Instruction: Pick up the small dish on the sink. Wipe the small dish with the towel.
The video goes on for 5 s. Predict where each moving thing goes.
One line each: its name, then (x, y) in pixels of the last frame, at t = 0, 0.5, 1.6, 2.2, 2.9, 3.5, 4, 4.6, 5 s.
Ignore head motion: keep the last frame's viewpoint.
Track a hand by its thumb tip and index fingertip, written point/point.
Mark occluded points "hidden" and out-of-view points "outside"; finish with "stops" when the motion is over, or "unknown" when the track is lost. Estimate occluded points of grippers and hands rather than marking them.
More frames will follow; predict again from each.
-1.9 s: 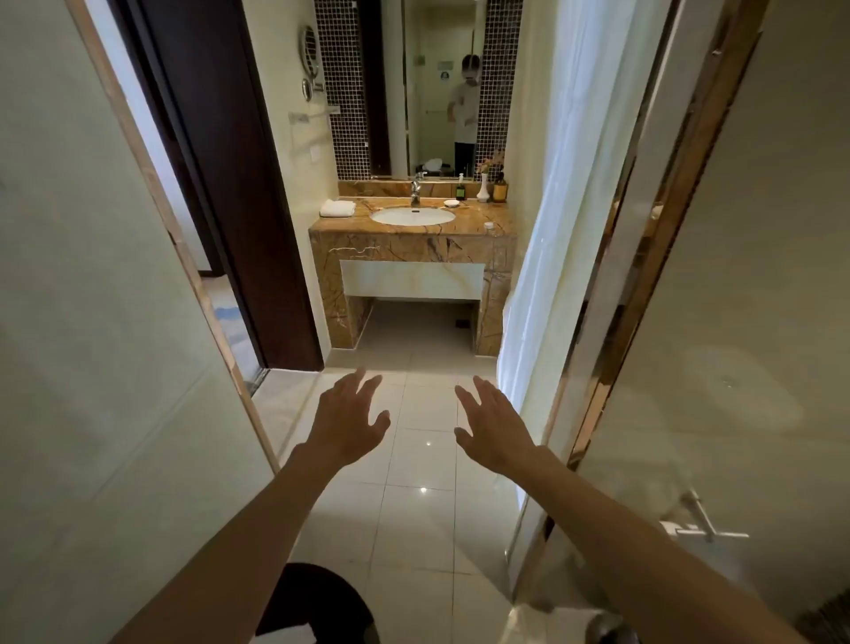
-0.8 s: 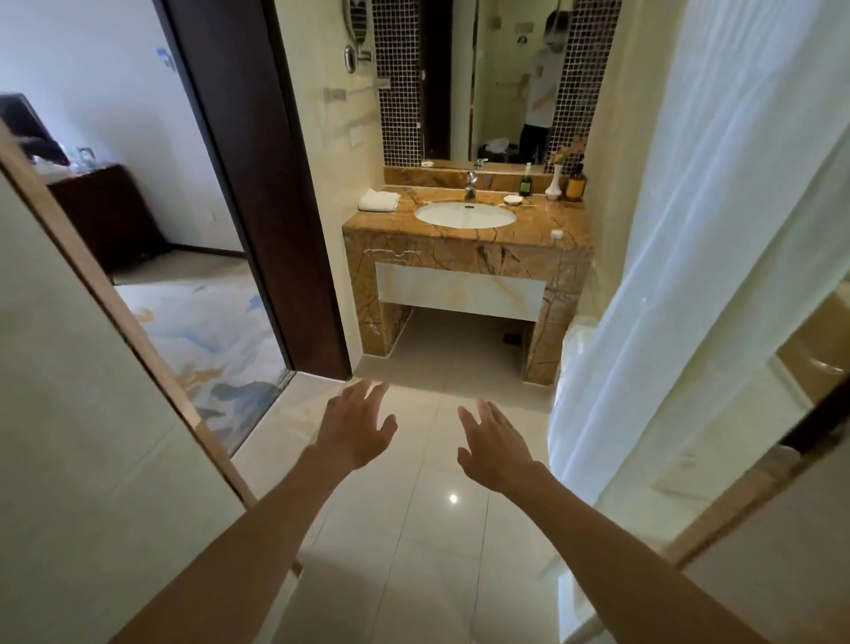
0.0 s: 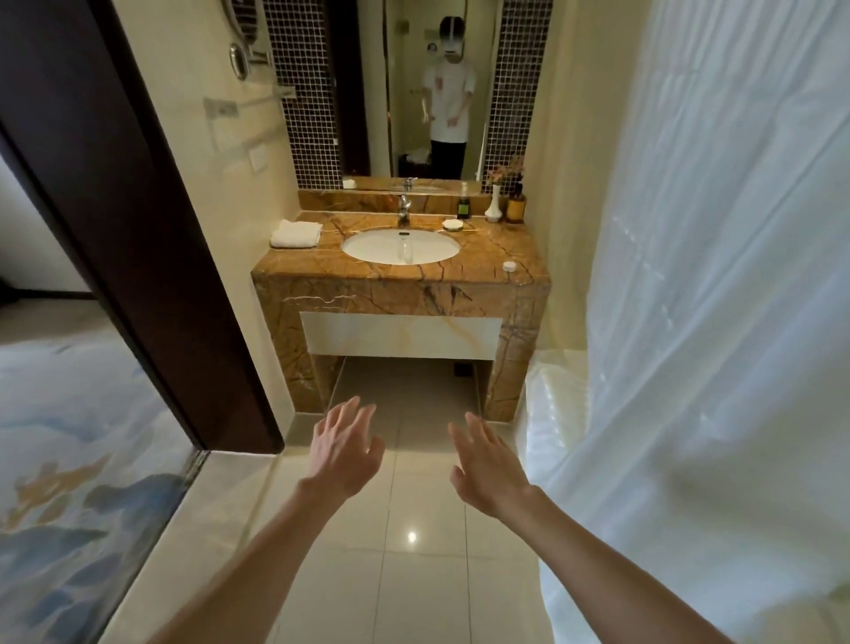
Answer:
left hand: (378, 433)/(370, 401) (382, 342)/(375, 322) (430, 238)/(427, 228) (441, 215)/(438, 209) (441, 217)/(439, 218) (457, 230)/(460, 229) (447, 228)/(450, 226) stops
right hand: (457, 463)/(451, 421) (437, 362)/(441, 331) (456, 255)/(459, 237) (460, 230)/(459, 220) (464, 219)/(462, 220) (456, 221)/(447, 223) (461, 222)/(454, 222) (459, 221)/(456, 225) (461, 226)/(460, 227)

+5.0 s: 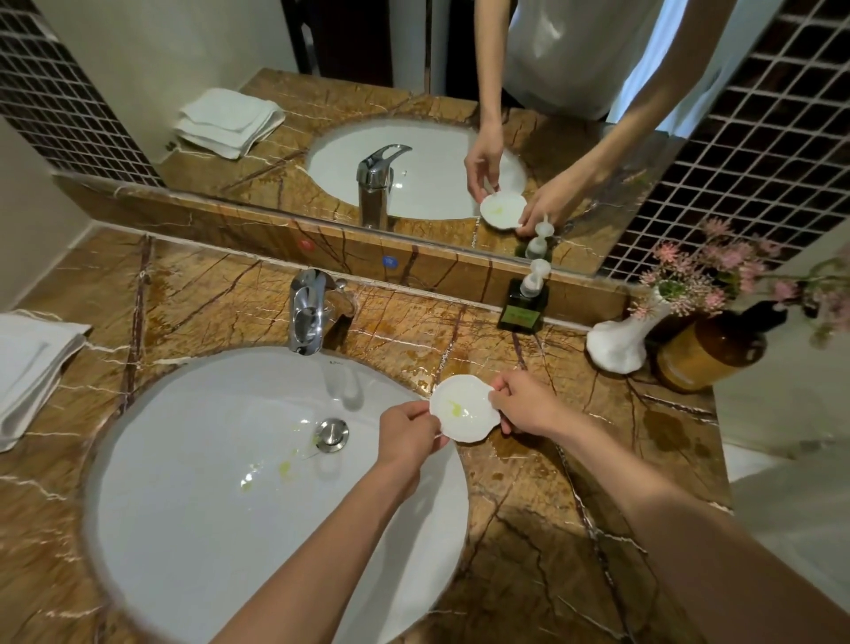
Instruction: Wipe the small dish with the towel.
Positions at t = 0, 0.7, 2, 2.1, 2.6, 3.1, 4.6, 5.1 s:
small white dish: (465, 408) (428, 422) hidden hidden (171, 448) (82, 425) outside outside
left hand: (436, 426)/(448, 411) (395, 438)/(407, 422) (179, 492)/(183, 471) (174, 493)/(177, 472) (147, 468)/(143, 492) (61, 456)/(75, 448) outside outside
right hand: (494, 393)/(491, 403) (458, 415)/(454, 418) (369, 430)/(367, 422) (360, 431)/(362, 424) (200, 469)/(207, 465) (108, 434)/(115, 426) (3, 351)/outside (21, 345)/(9, 365)

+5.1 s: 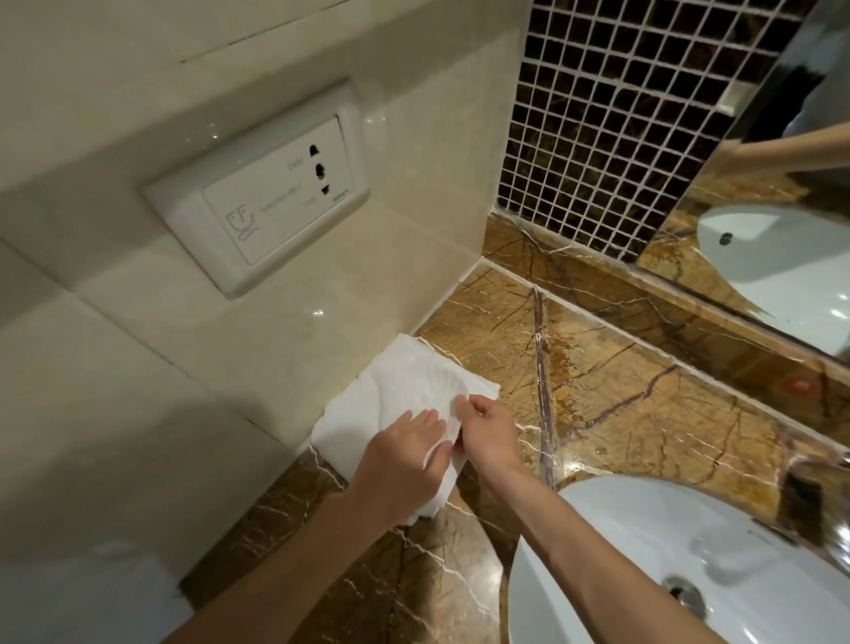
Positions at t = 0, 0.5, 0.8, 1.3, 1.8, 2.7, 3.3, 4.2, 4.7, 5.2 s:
small white dish: (428, 402) (427, 397) (421, 412) (423, 408) (420, 417) stops
left hand: (446, 442)/(434, 439) (423, 452)/(430, 431) (394, 462)/(414, 437) (442, 429)/(444, 392) (435, 465)/(435, 439) (432, 456)/(439, 413) (430, 462)/(443, 425) (437, 460)/(422, 407) (435, 465)/(446, 435) (430, 462)/(450, 429)
right hand: (459, 398)/(458, 424) (468, 386)/(453, 418) (446, 394)/(441, 405) (454, 421)/(454, 440) (453, 403)/(453, 410) (460, 408)/(466, 417) (455, 391)/(458, 412) (462, 436)/(457, 454) stops

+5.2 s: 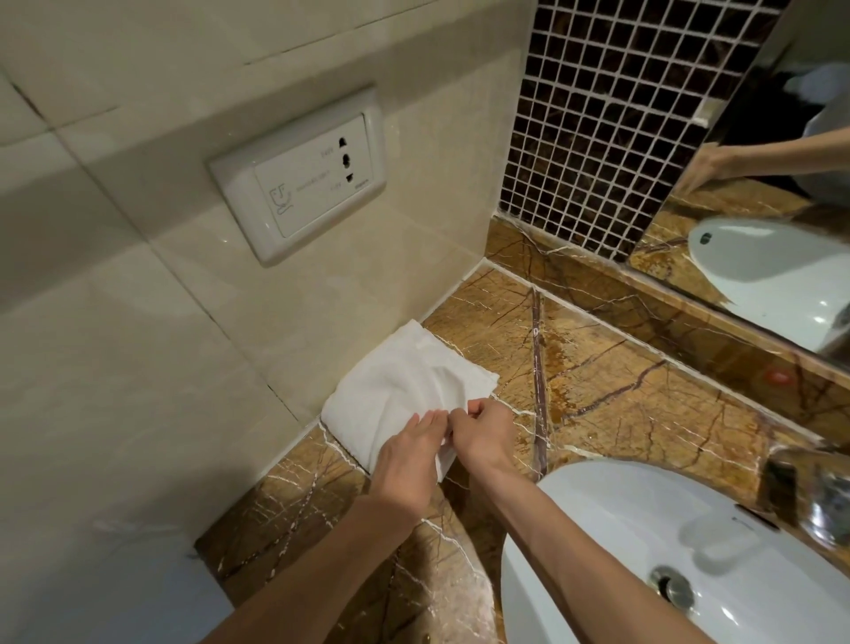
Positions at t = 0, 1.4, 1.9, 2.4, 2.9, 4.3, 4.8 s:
small white dish: (429, 396) (360, 417) (367, 417) (346, 410) (353, 395) (367, 400) (375, 398)
left hand: (431, 438)/(450, 409) (364, 424)/(373, 422) (355, 427)/(354, 444) (354, 436)/(357, 451) (364, 415)/(372, 409) (371, 428)/(392, 428) (374, 421)/(393, 420)
right hand: (459, 415)/(456, 426) (435, 408)/(430, 406) (416, 382)/(412, 399) (370, 404)/(360, 384) (367, 425)/(362, 404) (374, 413)/(384, 394) (382, 432)/(383, 404)

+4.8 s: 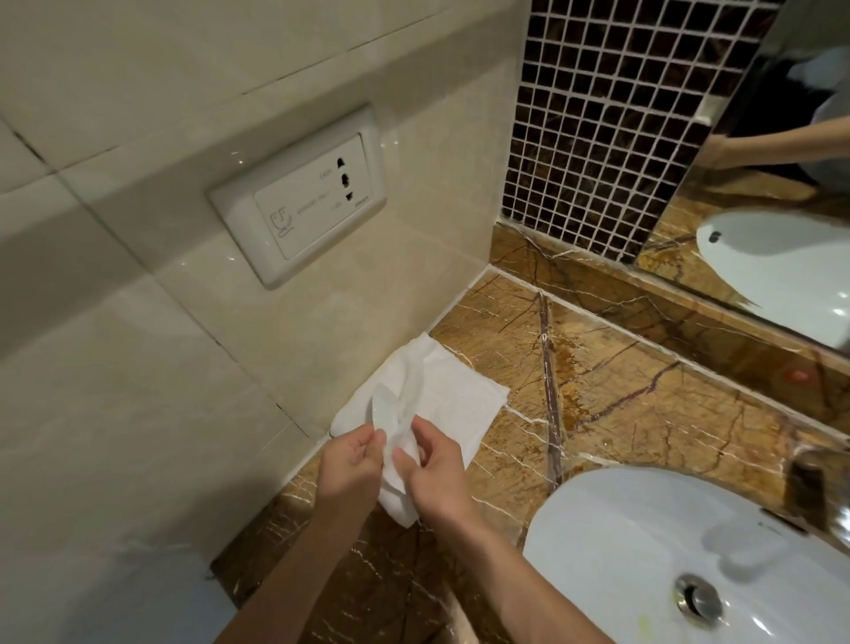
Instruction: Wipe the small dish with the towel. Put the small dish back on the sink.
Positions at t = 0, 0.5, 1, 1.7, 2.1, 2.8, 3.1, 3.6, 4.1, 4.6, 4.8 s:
small white dish: (384, 413) (372, 422) (493, 416) (776, 631) outside outside outside outside outside stops
left hand: (384, 437)/(403, 434) (361, 437)/(377, 427) (486, 456)/(509, 436) (818, 596)/(828, 607) outside outside outside outside outside outside outside
right hand: (392, 447)/(392, 418) (469, 432)/(464, 420) (487, 415)/(487, 409) (829, 616)/(816, 593) outside outside outside outside outside outside outside

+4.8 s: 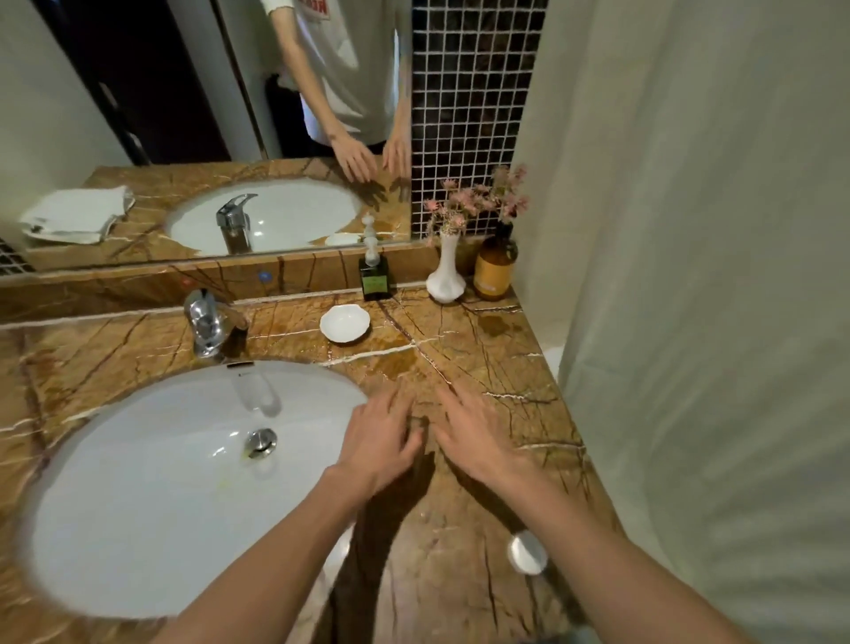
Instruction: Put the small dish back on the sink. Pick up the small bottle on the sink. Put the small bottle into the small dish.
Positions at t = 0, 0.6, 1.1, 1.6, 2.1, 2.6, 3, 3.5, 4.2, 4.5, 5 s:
small round white container: (529, 552) (520, 543) (510, 542) (571, 525) (573, 531) (472, 493) (396, 411) (362, 360) (343, 332) (346, 330) hidden
small round white container: hidden hidden hidden (535, 559) (537, 553) (425, 502) (337, 426) (313, 369) (314, 340) (323, 329) (349, 319)
left hand: (420, 426)/(412, 389) (513, 581)/(490, 513) (513, 599)/(490, 532) (544, 582)/(531, 530) (541, 570)/(531, 530) (446, 514)/(423, 474) (343, 437)/(328, 415) (319, 376)/(306, 350) (323, 345)/(307, 317) (330, 332)/(317, 311) (355, 327)/(343, 303)
right hand: (434, 421)/(433, 375) (544, 565)/(527, 514) (525, 577)/(508, 512) (575, 547)/(567, 496) (586, 551)/(576, 512) (472, 512)/(468, 480) (391, 421)/(389, 400) (355, 358)/(356, 344) (337, 326)/(338, 314) (341, 320)/(340, 310) (391, 323)/(380, 305)

